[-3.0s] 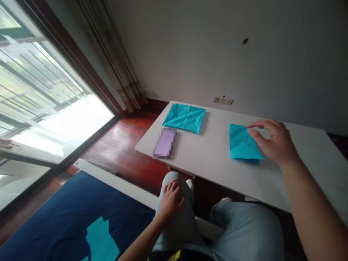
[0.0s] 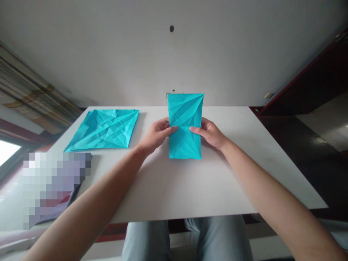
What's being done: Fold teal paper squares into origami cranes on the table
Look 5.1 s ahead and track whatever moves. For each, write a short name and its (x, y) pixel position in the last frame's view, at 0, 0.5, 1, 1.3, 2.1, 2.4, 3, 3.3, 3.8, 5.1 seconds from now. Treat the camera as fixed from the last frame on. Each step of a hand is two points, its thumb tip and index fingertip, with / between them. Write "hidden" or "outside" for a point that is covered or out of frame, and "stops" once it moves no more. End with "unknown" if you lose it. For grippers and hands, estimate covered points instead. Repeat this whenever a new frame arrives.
folded teal origami paper: (185, 127) (189, 136) (188, 145) (186, 147) (184, 132) (183, 133) (187, 123) (186, 121) (186, 125) (188, 131)
left hand: (182, 127)/(181, 122) (178, 125)/(174, 124) (186, 132)/(182, 124) (184, 125)/(177, 133) (180, 122)/(170, 130) (179, 124)/(170, 131) (188, 130)/(178, 124) (188, 130)/(181, 126) (186, 132)/(172, 130) (177, 124)/(175, 127)
right hand: (188, 129)/(185, 123) (192, 123)/(191, 122) (187, 129)/(188, 124) (182, 133)/(188, 135) (192, 127)/(198, 127) (191, 129)/(199, 124) (194, 121)/(202, 120) (196, 120)/(203, 119) (196, 123)/(197, 110) (196, 130)/(201, 126)

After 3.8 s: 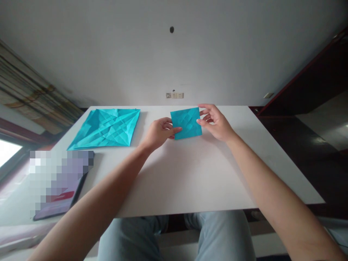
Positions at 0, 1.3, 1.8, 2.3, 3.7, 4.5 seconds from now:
folded teal origami paper: (186, 123) (189, 129) (188, 136) (188, 132) (182, 135) (183, 136)
left hand: (187, 130)/(173, 128) (178, 122)/(176, 125) (165, 127)/(164, 121) (178, 138)/(185, 130) (181, 141)/(181, 126) (182, 141)/(182, 127)
right hand: (196, 122)/(197, 108) (196, 128)/(201, 125) (199, 130)/(197, 130) (196, 125)/(201, 120) (190, 145)/(183, 133) (193, 136)/(184, 130)

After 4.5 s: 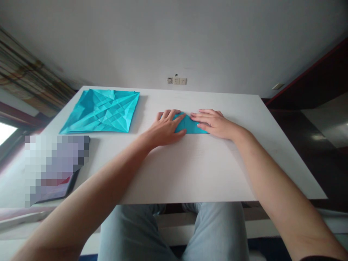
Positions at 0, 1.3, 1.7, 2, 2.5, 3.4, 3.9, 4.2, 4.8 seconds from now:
folded teal origami paper: (186, 125) (187, 128) (186, 129) (186, 129) (176, 144) (197, 140) (194, 140) (193, 140) (190, 133)
left hand: (185, 130)/(186, 115) (188, 136)/(188, 117) (188, 136)/(189, 118) (188, 137)/(187, 118) (185, 135)/(179, 126) (187, 141)/(192, 145) (186, 136)/(180, 120) (185, 135)/(179, 123) (181, 129)/(179, 124)
right hand: (197, 125)/(188, 118) (197, 120)/(197, 106) (210, 143)/(206, 108) (209, 139)/(205, 109) (199, 116)/(211, 121) (199, 117)/(198, 112) (196, 139)/(189, 115) (197, 140)/(191, 115) (198, 130)/(201, 126)

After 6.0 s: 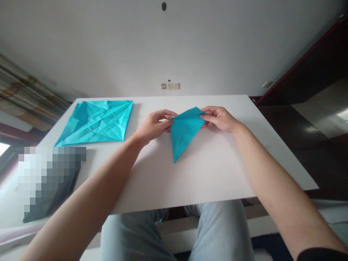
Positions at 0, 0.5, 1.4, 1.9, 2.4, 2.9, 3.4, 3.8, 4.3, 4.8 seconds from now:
folded teal origami paper: (186, 130) (181, 134) (180, 134) (173, 123) (177, 127) (177, 128) (179, 131) (169, 115) (181, 123) (182, 126)
left hand: (177, 123)/(178, 118) (176, 120)/(178, 119) (180, 115)/(175, 124) (176, 111)/(163, 120) (180, 118)/(166, 127) (180, 117)/(167, 127) (183, 120)/(169, 129) (166, 100)/(163, 113) (182, 114)/(180, 111) (192, 121)/(194, 118)
right hand: (198, 118)/(195, 116) (195, 122)/(193, 122) (183, 134)/(189, 132) (188, 119)/(190, 126) (195, 109)/(193, 116) (184, 121)/(191, 125) (182, 124)/(190, 127) (195, 113)/(198, 115) (184, 117)/(186, 119) (184, 120)/(191, 118)

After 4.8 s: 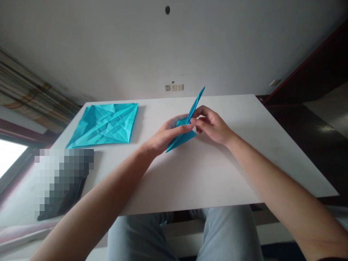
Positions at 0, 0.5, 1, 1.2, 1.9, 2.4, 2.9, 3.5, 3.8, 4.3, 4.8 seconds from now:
folded teal origami paper: (186, 128) (188, 129) (189, 130) (189, 130) (189, 127) (191, 119) (196, 116) (186, 120) (185, 123) (185, 127) (185, 129)
left hand: (197, 123)/(199, 120) (194, 123)/(198, 118) (195, 123)/(200, 120) (195, 122)/(201, 122) (193, 121)/(196, 121) (184, 114)/(186, 108) (198, 136)/(189, 106) (182, 113)/(172, 128) (178, 116)/(175, 124) (177, 109)/(173, 125) (172, 102)/(178, 108)
right hand: (189, 122)/(195, 120) (188, 120)/(196, 119) (189, 120)/(197, 118) (189, 120)/(196, 118) (195, 121)/(200, 106) (185, 124)/(191, 121) (190, 127)/(190, 117) (195, 124)/(187, 108) (195, 125)/(185, 110) (195, 127)/(184, 115) (196, 128)/(183, 119)

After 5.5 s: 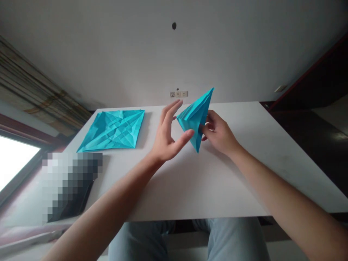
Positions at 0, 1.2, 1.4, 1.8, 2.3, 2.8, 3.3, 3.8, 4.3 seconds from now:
folded teal origami paper: (196, 118) (195, 122) (195, 122) (196, 123) (193, 129) (208, 124) (195, 126) (195, 130) (188, 137)
left hand: (194, 133)/(186, 103) (190, 121)/(188, 119) (189, 122)/(187, 118) (199, 133)/(190, 117) (184, 128)/(193, 125) (196, 137)/(196, 109) (183, 127)/(192, 116) (186, 113)/(184, 111) (188, 116)/(181, 125)
right hand: (195, 125)/(196, 116) (193, 130)/(194, 121) (195, 131)/(195, 122) (193, 129)/(196, 122) (194, 132)/(194, 115) (199, 124)/(193, 103) (203, 120)/(196, 116) (202, 123)/(194, 125) (199, 118)/(192, 119)

